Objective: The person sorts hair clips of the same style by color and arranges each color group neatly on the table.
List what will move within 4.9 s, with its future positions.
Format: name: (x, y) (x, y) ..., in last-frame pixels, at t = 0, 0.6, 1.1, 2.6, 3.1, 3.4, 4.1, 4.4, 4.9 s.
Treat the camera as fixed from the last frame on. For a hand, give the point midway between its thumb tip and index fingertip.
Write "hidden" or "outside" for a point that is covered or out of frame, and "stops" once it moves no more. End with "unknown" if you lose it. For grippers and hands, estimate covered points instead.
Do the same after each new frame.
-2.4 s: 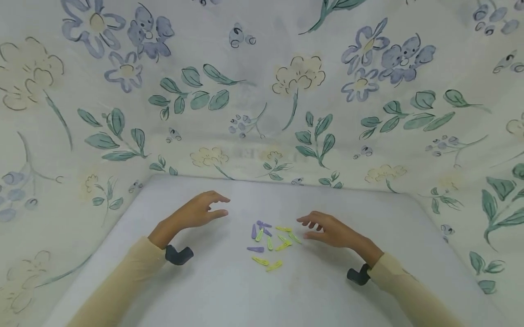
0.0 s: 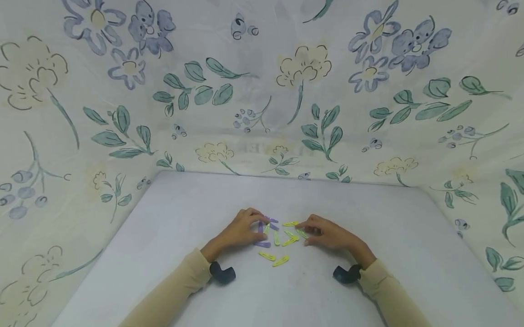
light green hair clip: (267, 229) (267, 229) (267, 229) (220, 208) stops
light green hair clip: (301, 233) (302, 235) (302, 235) (301, 236) (302, 234) (302, 232) (277, 210) (257, 206) (231, 203)
left hand: (263, 231) (263, 230) (263, 231) (216, 210) stops
right hand: (295, 236) (296, 238) (297, 238) (296, 238) (297, 237) (297, 233) (271, 215) (251, 210) (225, 206)

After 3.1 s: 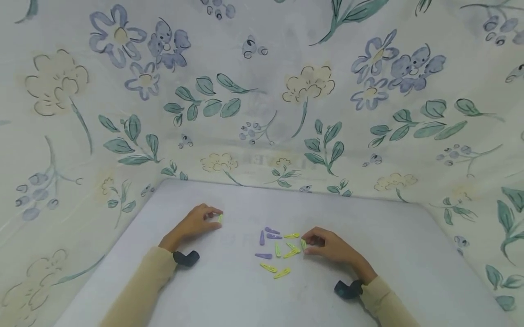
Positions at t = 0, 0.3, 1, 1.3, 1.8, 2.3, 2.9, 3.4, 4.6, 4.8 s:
light green hair clip: (304, 244) (304, 242) (281, 219) (262, 215) (236, 211) (226, 215) stops
right hand: (298, 247) (298, 243) (274, 224) (254, 218) (229, 213) (219, 217) (216, 220) (217, 222) (217, 218) (217, 217)

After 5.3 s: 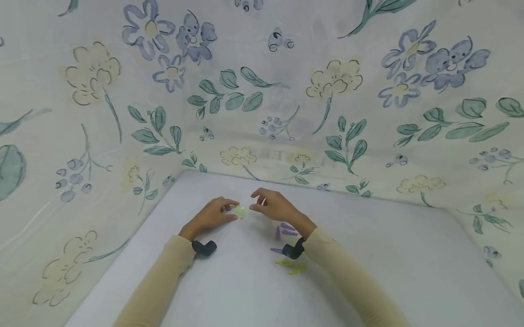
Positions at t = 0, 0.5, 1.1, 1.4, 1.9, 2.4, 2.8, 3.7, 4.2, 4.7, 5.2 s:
light green hair clip: (293, 247) (293, 247) (293, 247) (295, 245) (294, 245) (293, 246) (293, 245) (294, 246) (293, 246) (296, 240) (293, 231)
right hand: (246, 203) (280, 218) (290, 242) (291, 244) (288, 245) (287, 248) (286, 248) (287, 249) (286, 248) (289, 241) (286, 234)

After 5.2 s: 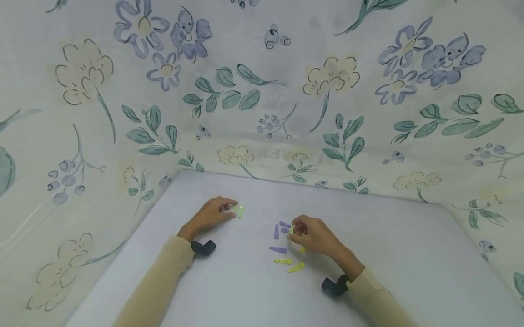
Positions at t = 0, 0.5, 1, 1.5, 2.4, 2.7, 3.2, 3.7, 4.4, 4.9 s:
light green hair clip: (292, 230) (279, 215) (266, 207) (251, 206) (247, 210) stops
right hand: (285, 232) (272, 218) (258, 210) (243, 208) (240, 212) (240, 213) (240, 213) (239, 210) (260, 207) (286, 223)

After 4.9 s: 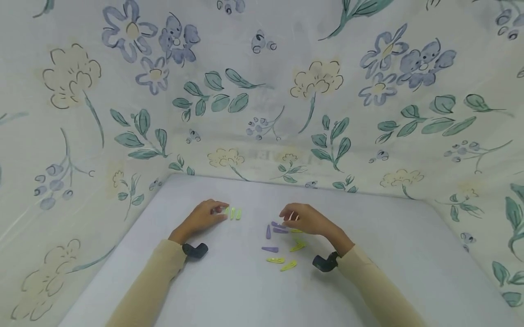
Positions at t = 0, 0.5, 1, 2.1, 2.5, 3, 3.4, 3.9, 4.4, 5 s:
light green hair clip: (298, 242) (298, 242) (297, 241) (303, 240) (306, 238) (300, 230) (292, 223) (271, 218) (255, 211) (241, 213)
right hand: (277, 222) (293, 240) (291, 242) (298, 242) (301, 240) (294, 232) (285, 226) (265, 220) (249, 213) (235, 214)

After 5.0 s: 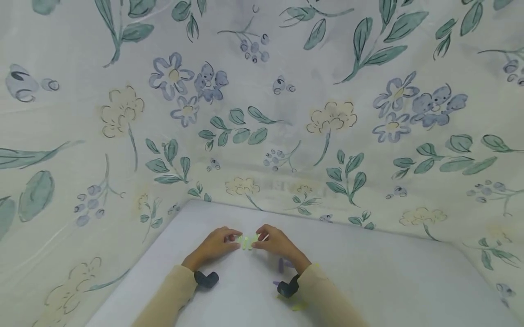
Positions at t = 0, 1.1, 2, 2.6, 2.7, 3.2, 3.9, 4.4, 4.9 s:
left hand: (235, 240) (235, 239) (235, 239) (234, 233) (234, 230) (258, 237) (285, 282) (287, 293) (288, 293)
right hand: (250, 240) (250, 244) (251, 244) (268, 239) (275, 241) (306, 266) (305, 279) stops

